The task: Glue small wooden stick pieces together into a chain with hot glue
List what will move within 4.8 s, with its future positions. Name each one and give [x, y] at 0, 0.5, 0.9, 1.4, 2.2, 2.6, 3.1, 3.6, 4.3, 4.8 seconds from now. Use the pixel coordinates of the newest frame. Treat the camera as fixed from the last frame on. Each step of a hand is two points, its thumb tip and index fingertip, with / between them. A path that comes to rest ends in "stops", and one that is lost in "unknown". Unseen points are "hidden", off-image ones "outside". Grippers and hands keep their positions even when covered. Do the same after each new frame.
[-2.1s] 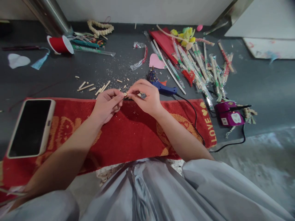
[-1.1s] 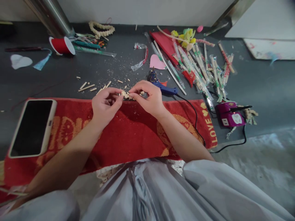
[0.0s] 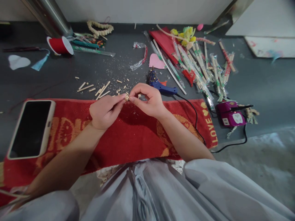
left hand: [124, 101]/[125, 97] [125, 96]/[121, 98] [127, 97]/[122, 101] [125, 100]/[125, 100] [124, 99]/[125, 100] [125, 100]/[126, 103] [124, 100]/[125, 102] [124, 99]/[124, 100] [125, 100]/[126, 100] [125, 102]/[128, 102]
right hand: [128, 97]/[130, 100] [128, 97]/[128, 97] [128, 96]/[129, 98] [129, 97]/[130, 98] [126, 95]/[127, 98] [125, 96]/[129, 98] [127, 96]/[127, 97] [137, 85]/[135, 87] [140, 97]/[138, 98] [128, 104]/[127, 101]

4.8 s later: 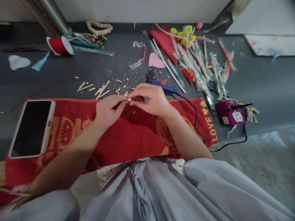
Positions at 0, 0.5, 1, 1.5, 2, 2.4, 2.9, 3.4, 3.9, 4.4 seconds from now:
left hand: [125, 102]/[127, 102] [126, 102]/[127, 101] [125, 101]/[125, 102] [127, 103]/[127, 103] [126, 103]/[128, 102] [126, 102]/[129, 102] [124, 97]/[125, 101] [131, 102]/[127, 102] stops
right hand: [128, 103]/[126, 100] [128, 98]/[127, 101] [130, 97]/[128, 100] [139, 92]/[137, 96] [142, 91]/[142, 92] [129, 102]/[127, 100] [130, 101]/[126, 100] [132, 99]/[126, 99] [130, 99]/[127, 99] [129, 101]/[128, 99]

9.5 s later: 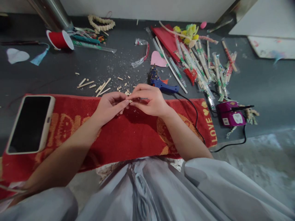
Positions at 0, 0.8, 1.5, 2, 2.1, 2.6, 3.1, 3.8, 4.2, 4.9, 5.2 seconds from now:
left hand: [131, 103]/[128, 102] [134, 103]/[131, 103] [133, 107]/[130, 106] [135, 104]/[130, 104] [134, 104]/[129, 103] [128, 100]/[129, 99] [127, 102]/[129, 98] [125, 101]/[128, 99] [127, 103]/[129, 101] [131, 100]/[128, 101] [128, 100]/[127, 101]
right hand: [129, 103]/[128, 101] [129, 102]/[129, 101] [129, 105]/[128, 104] [128, 102]/[129, 102] [128, 102]/[128, 101] [129, 101]/[130, 99] [128, 103]/[131, 102] [125, 105]/[130, 103] [128, 100]/[129, 100] [131, 95]/[130, 100] [132, 95]/[132, 100]

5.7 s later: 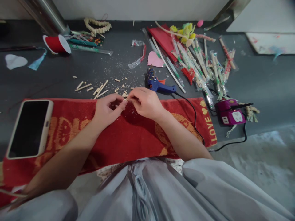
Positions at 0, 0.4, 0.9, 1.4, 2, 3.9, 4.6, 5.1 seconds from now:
blue hot glue gun: [158, 85] [158, 85] [158, 85] [158, 85] [158, 85] hidden [135, 74] [137, 72]
left hand: [128, 103]/[124, 105] [126, 98]/[122, 100] [125, 105]/[125, 103] [125, 104]/[125, 99] [124, 102]/[126, 99] [121, 102]/[121, 98] [123, 104]/[125, 99] [124, 103]/[126, 97]
right hand: [131, 98]/[129, 103] [142, 89]/[140, 93] [129, 99]/[126, 102] [128, 100]/[129, 102] [135, 90]/[136, 94] unknown

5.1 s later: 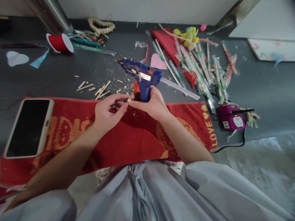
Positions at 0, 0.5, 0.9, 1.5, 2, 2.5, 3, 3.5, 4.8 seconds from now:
blue hot glue gun: [143, 75] [141, 79] [149, 72] [148, 83] [146, 84] [146, 85] [147, 84] [148, 83] [156, 85]
small wooden stick piece: [129, 100] [128, 100] [122, 96] [113, 87] [114, 88] stops
left hand: [127, 104]/[128, 98] [131, 103]/[129, 103] [126, 97]/[123, 99] [113, 88]/[115, 90] [114, 87]/[112, 94] [116, 89]/[110, 96] [116, 88]/[112, 93] stops
right hand: [125, 102]/[130, 87] [126, 102]/[129, 91] [134, 89]/[137, 87] [143, 92]/[144, 103] [141, 93]/[148, 106] [141, 94]/[149, 106] [142, 94]/[150, 105] [143, 94]/[150, 104] [169, 93]/[162, 83]

